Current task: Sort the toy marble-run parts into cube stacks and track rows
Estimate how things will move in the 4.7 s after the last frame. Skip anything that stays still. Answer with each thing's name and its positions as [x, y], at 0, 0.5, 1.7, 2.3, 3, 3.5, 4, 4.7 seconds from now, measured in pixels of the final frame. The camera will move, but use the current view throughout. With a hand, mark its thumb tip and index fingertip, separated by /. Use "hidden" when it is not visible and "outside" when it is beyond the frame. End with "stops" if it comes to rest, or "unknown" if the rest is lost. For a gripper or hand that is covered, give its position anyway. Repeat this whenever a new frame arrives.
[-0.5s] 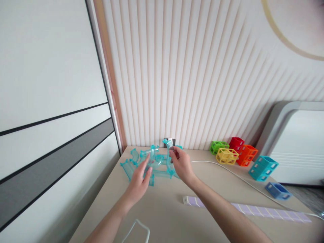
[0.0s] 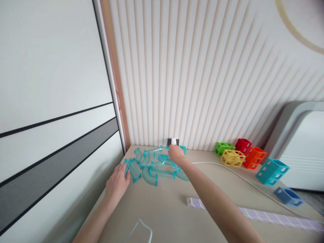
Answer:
small translucent teal connector: [183, 149] [181, 148] [181, 155] [159, 157] [164, 159] stops
lilac and white snake puzzle: [252, 214] [252, 214] [252, 214] [252, 214] [252, 214] [249, 213] [253, 194] [204, 157]
left hand: [127, 170]/[126, 164] [137, 168]/[135, 161] [156, 174]/[158, 169] [140, 162]/[141, 157] [146, 165]/[146, 159] [157, 173]/[161, 168] [181, 184]/[185, 177] [175, 175]/[176, 170]
right hand: [167, 151]/[168, 149] [184, 150]/[182, 145] [184, 156]/[180, 152] [160, 157]/[155, 152] [174, 165]/[167, 157] [228, 210]/[224, 206] [202, 183]/[201, 182] [195, 161]/[189, 156]

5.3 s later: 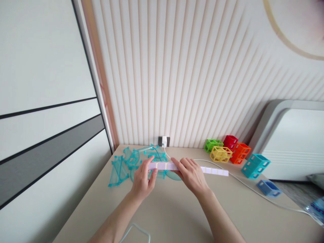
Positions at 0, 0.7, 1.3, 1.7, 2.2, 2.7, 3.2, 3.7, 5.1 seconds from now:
lilac and white snake puzzle: [187, 169] [189, 173] [190, 176] [189, 175] [189, 170] [179, 175] [178, 167] [177, 167] [171, 169]
left hand: [155, 169]/[154, 157] [153, 164]/[156, 158] [156, 168]/[158, 158] [158, 169]/[158, 160] [163, 171]/[161, 166] [155, 168]/[159, 165] [155, 168]/[161, 162] [157, 173]/[164, 164] [162, 179]/[159, 177]
right hand: [173, 168]/[172, 158] [171, 167]/[172, 158] [169, 170]/[170, 163] [167, 172]/[168, 164] [168, 172]/[166, 163] [166, 171]/[166, 163] [171, 168]/[165, 162] [175, 169]/[166, 164] [168, 172]/[164, 171]

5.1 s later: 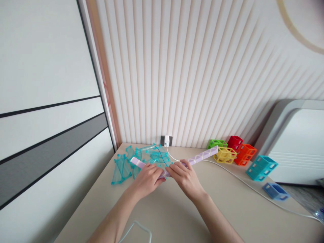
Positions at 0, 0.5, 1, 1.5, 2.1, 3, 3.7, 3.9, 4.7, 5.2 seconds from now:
lilac and white snake puzzle: [174, 169] [167, 169] [168, 166] [164, 161] [166, 155] [158, 165] [162, 170] [162, 169] [165, 168] [162, 165]
left hand: [165, 178]/[161, 177] [163, 170]/[162, 166] [163, 169]/[162, 164] [152, 163]/[154, 159] [164, 173]/[165, 160] [162, 163]/[161, 165] [159, 164]/[160, 157] [156, 162]/[159, 158] [154, 162]/[160, 160] [159, 163]/[161, 159]
right hand: [171, 172]/[166, 170] [169, 173]/[166, 162] [171, 169]/[169, 161] [170, 172]/[168, 168] [173, 162]/[166, 170] [167, 169]/[165, 172] [173, 175]/[170, 163] [173, 173]/[170, 165] [174, 177]/[169, 171] [174, 172]/[170, 162]

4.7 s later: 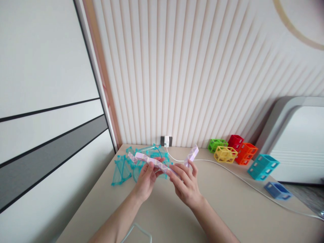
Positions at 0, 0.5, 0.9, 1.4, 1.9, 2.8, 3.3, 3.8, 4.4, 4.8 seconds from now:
lilac and white snake puzzle: [164, 168] [161, 165] [162, 165] [163, 166] [163, 167] [163, 154] [167, 148] [171, 146] [168, 150] [153, 147]
left hand: [153, 162]/[159, 160] [158, 163]/[160, 159] [161, 165]/[161, 157] [157, 161]/[157, 154] [161, 171]/[164, 161] [161, 172]/[154, 151] [137, 160]/[152, 154] [153, 160]/[155, 174] [156, 163]/[162, 169] [144, 157]/[151, 163]
right hand: [173, 176]/[167, 171] [173, 172]/[169, 162] [174, 169]/[172, 162] [173, 168]/[171, 163] [178, 163]/[175, 161] [178, 166]/[177, 155] [188, 161]/[187, 152] [190, 159]/[190, 151] [175, 161]/[170, 159] [164, 170]/[161, 168]

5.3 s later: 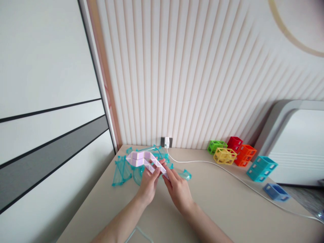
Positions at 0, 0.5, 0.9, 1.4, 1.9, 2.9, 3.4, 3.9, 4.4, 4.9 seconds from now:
lilac and white snake puzzle: [145, 159] [153, 156] [148, 156] [153, 158] [151, 158] [144, 155] [143, 156] [146, 155] [143, 153] [143, 159]
left hand: [160, 166]/[160, 161] [163, 169]/[162, 164] [156, 162]/[154, 160] [157, 163]/[157, 164] [153, 160]/[154, 160] [151, 158]/[151, 157] [158, 166]/[155, 154] [158, 170]/[154, 159] [159, 167]/[152, 154] [153, 175]/[149, 164]
right hand: [165, 176]/[162, 165] [163, 175]/[159, 184] [167, 172]/[164, 169] [173, 166]/[168, 175] [165, 176]/[162, 179] [167, 169]/[160, 177] [165, 174]/[159, 176] [164, 179]/[158, 189] [166, 175]/[158, 176] [155, 187]/[148, 201]

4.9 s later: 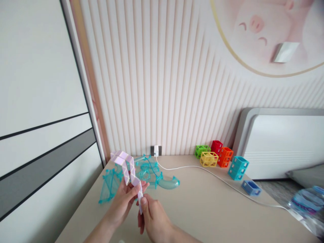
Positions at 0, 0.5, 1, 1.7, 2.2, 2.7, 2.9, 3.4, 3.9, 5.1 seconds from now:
lilac and white snake puzzle: [130, 170] [130, 167] [130, 157] [133, 162] stops
teal cube stack: [238, 168] [238, 168] [238, 168] [239, 169] [230, 161] [159, 176] [162, 178] [164, 178] [161, 180] [155, 189]
teal square frame piece: hidden hidden hidden hidden hidden [149, 188] [150, 190] [114, 169] [121, 172] [118, 176]
left hand: [139, 185]/[137, 174] [133, 181]/[130, 169] [134, 164]/[134, 162] [142, 174]/[145, 170] [156, 190]/[164, 185] [154, 187]/[150, 173] [155, 190]/[153, 176] [117, 165]/[112, 160] [123, 168]/[123, 162] [122, 153]/[120, 148]
right hand: [141, 196]/[136, 212] [159, 215]/[151, 228] [175, 217]/[167, 216] [240, 169]/[250, 163] [225, 161]/[237, 155] [159, 178]/[165, 166] [164, 179]/[166, 172] [165, 178]/[165, 173] [161, 182]/[166, 171] [158, 197]/[155, 185]

